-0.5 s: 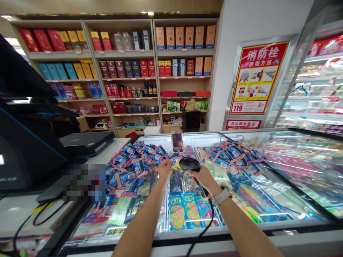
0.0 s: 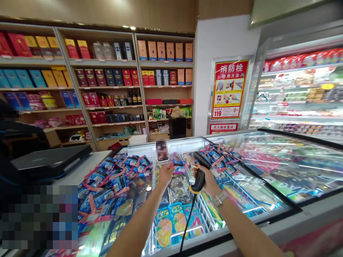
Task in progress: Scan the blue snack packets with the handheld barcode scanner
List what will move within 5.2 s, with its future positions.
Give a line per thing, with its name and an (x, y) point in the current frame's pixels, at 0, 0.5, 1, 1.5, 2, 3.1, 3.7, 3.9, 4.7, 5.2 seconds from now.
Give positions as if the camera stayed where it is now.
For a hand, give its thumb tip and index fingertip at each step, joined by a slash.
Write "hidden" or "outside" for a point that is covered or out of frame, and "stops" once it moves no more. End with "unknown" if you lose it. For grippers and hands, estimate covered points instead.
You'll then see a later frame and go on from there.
black handheld barcode scanner: (201, 171) (225, 167) (223, 166) (157, 176) (148, 178) (164, 180) (166, 181) (171, 177) (209, 169) (168, 173)
blue snack packet: (179, 168) (207, 154) hidden hidden hidden hidden hidden hidden hidden hidden
blue snack packet: hidden hidden hidden (140, 170) (140, 173) (147, 174) (148, 176) (149, 176) (196, 157) hidden
left hand: (176, 166)/(175, 169) (203, 155)/(204, 150) (192, 155)/(194, 152) (139, 173)/(141, 167) (139, 178)/(140, 170) (148, 174)/(145, 179) (147, 174)/(144, 180) (150, 175)/(147, 179) (193, 158)/(194, 155) (147, 172)/(148, 169)
right hand: (196, 165)/(195, 166) (224, 160)/(224, 162) (220, 160)/(220, 160) (155, 168)/(155, 168) (144, 173)/(145, 173) (160, 187)/(164, 192) (162, 187)/(167, 192) (166, 181)/(169, 186) (208, 164)/(208, 164) (166, 166)/(168, 167)

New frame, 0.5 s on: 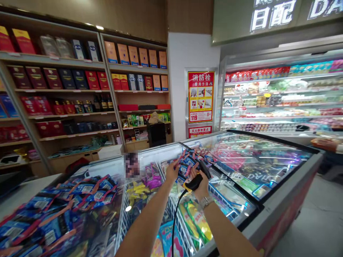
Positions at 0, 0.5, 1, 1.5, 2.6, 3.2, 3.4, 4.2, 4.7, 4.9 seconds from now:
black handheld barcode scanner: (200, 176) (197, 177) (119, 205) (106, 211) (127, 210) (129, 212) (136, 205) (184, 182) (135, 198) (129, 207)
blue snack packet: hidden hidden (98, 200) (98, 204) (106, 205) (106, 208) (108, 207) (172, 169) hidden hidden
left hand: (179, 166)/(180, 160) (166, 168)/(168, 164) (97, 205)/(100, 195) (95, 213)/(99, 198) (105, 206)/(102, 213) (105, 206)/(101, 214) (108, 206)/(105, 212) (168, 170)/(169, 167) (108, 201)/(109, 196) (110, 212)/(118, 199)
right hand: (198, 169)/(198, 172) (194, 170)/(194, 170) (116, 195)/(117, 194) (100, 205)/(103, 204) (120, 222)/(126, 230) (122, 222)/(128, 230) (129, 212)/(132, 218) (183, 176)/(183, 176) (132, 189)/(135, 190) (122, 200)/(125, 203)

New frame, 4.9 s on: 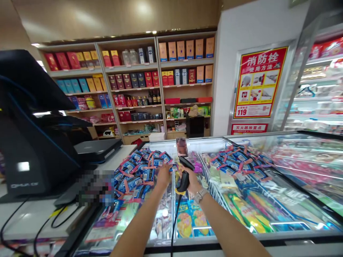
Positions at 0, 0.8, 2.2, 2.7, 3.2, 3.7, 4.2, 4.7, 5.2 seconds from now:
black handheld barcode scanner: (185, 173) (189, 174) (240, 173) (235, 171) (204, 171) (175, 171) (197, 171) (191, 169) (232, 168)
blue snack packet: (171, 168) (174, 166) (221, 160) (220, 155) hidden hidden hidden hidden hidden
blue snack packet: hidden hidden hidden hidden (164, 158) (163, 160) (180, 163) (175, 163) (210, 160)
left hand: (170, 173)/(174, 166) (173, 167)/(170, 165) (222, 167)/(220, 164) (217, 162)/(217, 159) (165, 160)/(165, 157) (164, 162)/(160, 161) (180, 164)/(175, 168) (175, 164)/(172, 170) (207, 166)/(202, 168)
right hand: (181, 166)/(182, 169) (186, 168)/(185, 165) (237, 166)/(237, 167) (232, 163)/(233, 165) unknown

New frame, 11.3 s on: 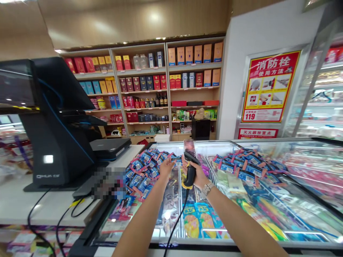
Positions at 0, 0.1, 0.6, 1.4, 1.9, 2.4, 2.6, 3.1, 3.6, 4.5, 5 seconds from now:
black handheld barcode scanner: (191, 168) (199, 169) (205, 172) (203, 169) (246, 174) (239, 170) (214, 165) (170, 169) (172, 169) (209, 172) (201, 172)
blue snack packet: hidden hidden (189, 166) (184, 164) (226, 164) hidden hidden hidden hidden hidden hidden
blue snack packet: hidden hidden hidden hidden hidden hidden hidden (161, 160) (163, 162) (185, 167) (184, 165)
right hand: (188, 162)/(188, 161) (196, 162)/(196, 162) (201, 165)/(201, 166) (199, 174)/(202, 179) (243, 165)/(243, 167) (235, 164)/(236, 165) (211, 160)/(212, 160) (169, 162)/(168, 164) (169, 163)/(169, 165) (203, 170)/(204, 173) (198, 177)/(203, 185)

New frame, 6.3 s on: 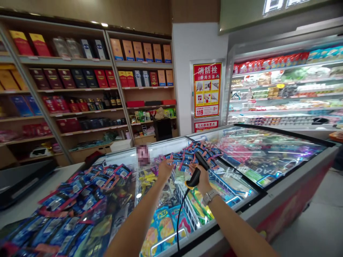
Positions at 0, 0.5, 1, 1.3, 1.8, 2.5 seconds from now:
black handheld barcode scanner: (198, 169) (143, 180) (136, 182) (138, 184) (157, 183) (158, 179)
blue snack packet: hidden (122, 174) (125, 172) (125, 174) (131, 175) (140, 176)
left hand: (174, 164)/(174, 162) (118, 176)/(120, 172) (125, 173)/(123, 170) (125, 177)/(122, 172) unknown
right hand: (195, 165)/(196, 165) (139, 173)/(140, 175) (133, 176)/(133, 178) (134, 176)/(135, 179) (150, 186)/(152, 190) (154, 187)/(157, 191)

